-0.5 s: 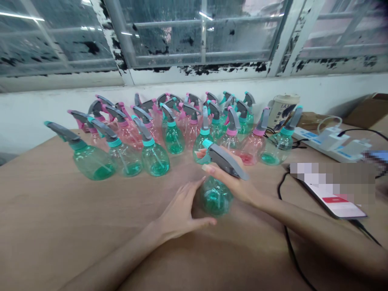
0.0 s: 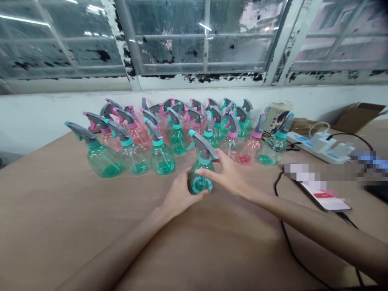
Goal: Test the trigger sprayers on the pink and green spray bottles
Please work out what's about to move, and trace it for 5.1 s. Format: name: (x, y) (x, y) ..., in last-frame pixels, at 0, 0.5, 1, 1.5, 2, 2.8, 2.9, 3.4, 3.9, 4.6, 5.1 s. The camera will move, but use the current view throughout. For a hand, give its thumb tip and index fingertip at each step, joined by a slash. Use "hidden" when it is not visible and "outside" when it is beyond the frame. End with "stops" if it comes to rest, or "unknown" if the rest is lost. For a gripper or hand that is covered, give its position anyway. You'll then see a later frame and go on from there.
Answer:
green spray bottle: (202, 168) (190, 154) (184, 150) (183, 145) stops
green spray bottle: (209, 134) (209, 134) (209, 134) (204, 143) (206, 147) (247, 186) (252, 185) (252, 178) (251, 170) (250, 171) (248, 173)
left hand: (205, 190)/(197, 168) (188, 179)/(180, 159) (190, 183)/(183, 161) (191, 184)/(186, 165) (193, 184)/(190, 167) (245, 222)/(234, 181) (248, 220)/(236, 180) (226, 217)/(219, 177) (206, 198)/(203, 177) stops
right hand: (196, 171)/(203, 156) (185, 162)/(194, 147) (177, 155)/(188, 142) (208, 139)/(211, 138) (201, 145)/(211, 140) (239, 192)/(239, 173) (241, 186)/(242, 167) (228, 167)/(225, 158) (232, 163)/(228, 155) (233, 164)/(236, 158) (233, 164)/(234, 158)

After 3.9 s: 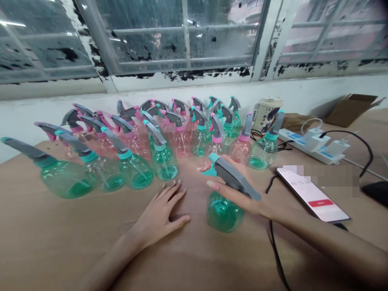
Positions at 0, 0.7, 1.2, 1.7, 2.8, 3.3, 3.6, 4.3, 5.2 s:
green spray bottle: (227, 200) (226, 204) (224, 206) (225, 214) (225, 210) (225, 210) (226, 212) (225, 209) (222, 216)
right hand: (210, 184)/(205, 173) (211, 185)/(213, 178) (211, 185)/(211, 178) (210, 196)/(206, 185) (211, 191)/(210, 182) (211, 191)/(208, 179) (213, 190)/(216, 188) (211, 188)/(210, 178) (204, 204)/(204, 180)

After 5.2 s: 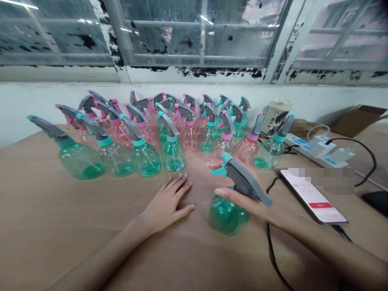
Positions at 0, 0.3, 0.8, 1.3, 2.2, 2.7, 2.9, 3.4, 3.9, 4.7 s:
green spray bottle: (233, 200) (232, 201) (209, 166) (197, 145) stops
pink spray bottle: (225, 142) (225, 142) (225, 142) (225, 142) (223, 146) (240, 183) (241, 185) (234, 181) stops
right hand: (216, 189)/(216, 169) (225, 221)/(226, 171) (203, 183)/(213, 164) (190, 155)/(202, 138) (218, 146)/(228, 142) (239, 184)/(246, 168) (234, 174)/(239, 154) (223, 159)/(223, 155) (223, 160)/(218, 152) (225, 164)/(223, 160)

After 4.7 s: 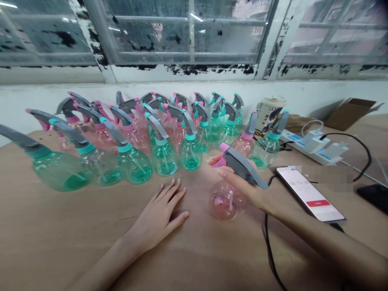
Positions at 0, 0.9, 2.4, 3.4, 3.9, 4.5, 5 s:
right hand: (218, 170)/(216, 165) (220, 170)/(222, 175) (219, 171)/(214, 166) (217, 175)/(218, 173) (218, 176)/(215, 167) (219, 173)/(227, 180) (216, 194)/(221, 165)

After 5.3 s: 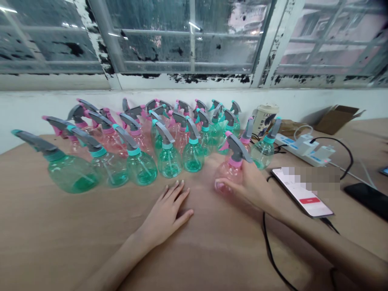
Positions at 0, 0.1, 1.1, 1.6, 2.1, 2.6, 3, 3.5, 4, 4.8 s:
pink spray bottle: (232, 169) (226, 160) (219, 147) stops
pink spray bottle: (245, 143) (245, 143) (245, 143) (247, 159) (263, 205) (272, 221) (263, 218) (245, 195) (243, 185) (246, 189)
right hand: (219, 180)/(229, 165) (213, 168)/(229, 159) (244, 145)/(252, 140) (241, 156)/(248, 153) (257, 202)/(263, 196) (243, 175)/(238, 160) (233, 173)/(230, 170) (217, 175)/(219, 176) (226, 173)/(218, 177) (225, 170)/(227, 179)

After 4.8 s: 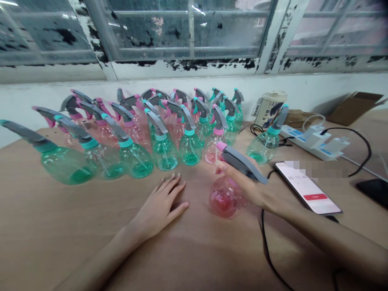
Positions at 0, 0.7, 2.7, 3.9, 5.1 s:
pink spray bottle: (229, 186) (228, 185) (228, 183) (250, 173) (241, 139)
right hand: (217, 164)/(220, 173) (214, 168)/(211, 157) (212, 168)/(211, 156) (240, 154)/(239, 143) (237, 118)/(252, 108)

